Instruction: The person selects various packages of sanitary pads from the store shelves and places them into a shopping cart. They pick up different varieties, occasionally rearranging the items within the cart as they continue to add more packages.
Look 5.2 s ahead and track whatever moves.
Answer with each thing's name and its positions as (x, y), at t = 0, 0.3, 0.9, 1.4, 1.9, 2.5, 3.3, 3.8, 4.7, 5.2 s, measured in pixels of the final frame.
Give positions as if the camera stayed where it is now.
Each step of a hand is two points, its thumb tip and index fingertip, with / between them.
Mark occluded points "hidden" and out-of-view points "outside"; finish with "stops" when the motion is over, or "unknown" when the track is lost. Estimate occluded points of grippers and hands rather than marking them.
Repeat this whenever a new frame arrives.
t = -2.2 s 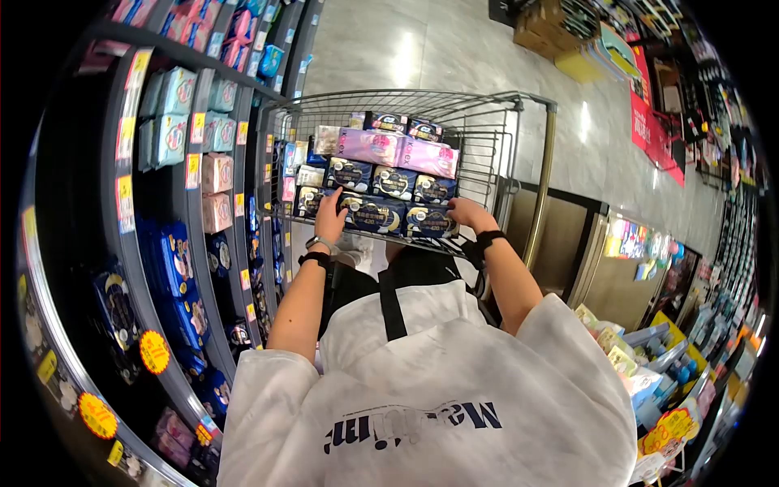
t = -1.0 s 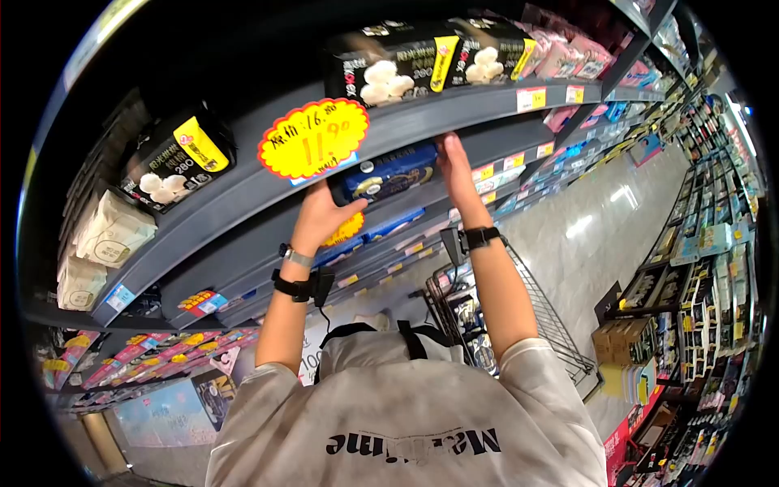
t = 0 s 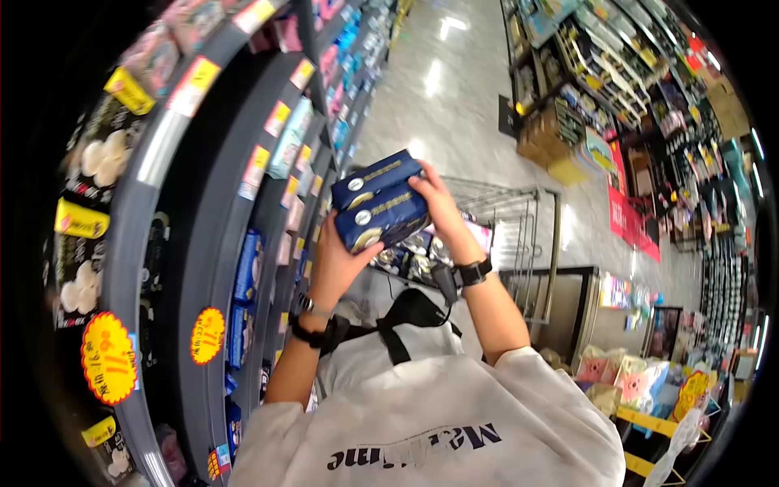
wire shopping cart: (475, 243) (475, 243) (475, 243) (475, 243) (475, 243) (475, 243) (455, 208) (454, 169) (458, 108) (460, 93)
navy sanitary pad pack: (383, 219) (462, 233) (473, 262) (447, 241) (423, 247) (426, 122) stops
navy sanitary pad pack: (375, 180) (465, 206) (477, 233) (485, 250) (474, 255) (446, 181) stops
left hand: (380, 242)/(339, 206) (460, 233)/(449, 211) (478, 249)/(448, 247) (445, 226)/(433, 225) (417, 231)/(400, 227) (374, 238)/(367, 231) (366, 231)/(361, 226) (365, 213)/(365, 204) (359, 140)/(361, 138) (382, 96)/(383, 99)
right hand: (412, 174)/(412, 157) (489, 207)/(485, 203) (493, 245)/(485, 254) (496, 232)/(491, 246) (481, 247)/(482, 235) (542, 241)/(549, 228) (546, 225)/(543, 230) (532, 222)/(538, 220) (528, 160)/(530, 162) (530, 140)/(532, 141)

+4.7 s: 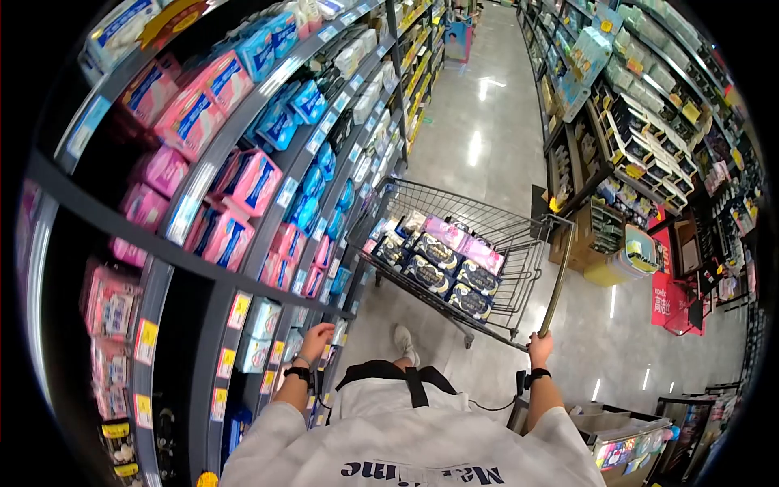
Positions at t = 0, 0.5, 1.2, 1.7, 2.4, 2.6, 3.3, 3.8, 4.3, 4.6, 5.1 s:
wire shopping cart: (456, 262) (463, 237) (470, 216) (472, 199) stops
pink pad pack with blue label: (224, 239) (224, 239) (224, 239) (224, 239) (224, 239) (221, 233) (237, 228) (263, 201) (413, 158) (453, 151) (469, 164)
pink pad pack with blue label: (251, 183) (251, 183) (251, 183) (251, 183) (251, 183) (251, 183) (268, 176) (307, 150) (456, 161) (499, 162) (490, 182)
left hand: (329, 329)/(334, 323) (350, 279)/(354, 277) (334, 265)/(336, 262) (349, 263)/(347, 261) (262, 222)/(249, 210) (220, 213)/(193, 214) (233, 221)/(201, 239) (276, 201)/(234, 199) (412, 156)/(390, 139) (453, 144)/(436, 141) (467, 162)/(456, 158)
right hand: (533, 330)/(537, 332) (542, 299)/(545, 299) (560, 259)/(565, 255) (558, 224)/(564, 218) (354, 156)/(343, 150) (287, 155)/(276, 133) (270, 167)/(260, 151) (325, 147)/(318, 127) (461, 149)/(462, 150) (507, 156)/(506, 164) (501, 181)/(501, 184)

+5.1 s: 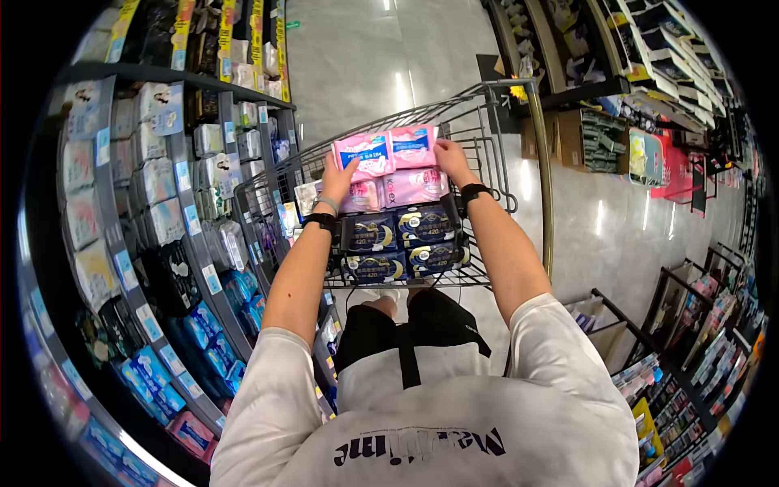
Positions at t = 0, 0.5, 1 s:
pink pad pack with blue label: (363, 156) (364, 154) (319, 180)
left hand: (357, 156)/(338, 149) (358, 155)/(343, 155) (345, 276)/(347, 261)
right hand: (431, 143)/(432, 139) (427, 152)/(425, 138) (425, 167)/(428, 149)

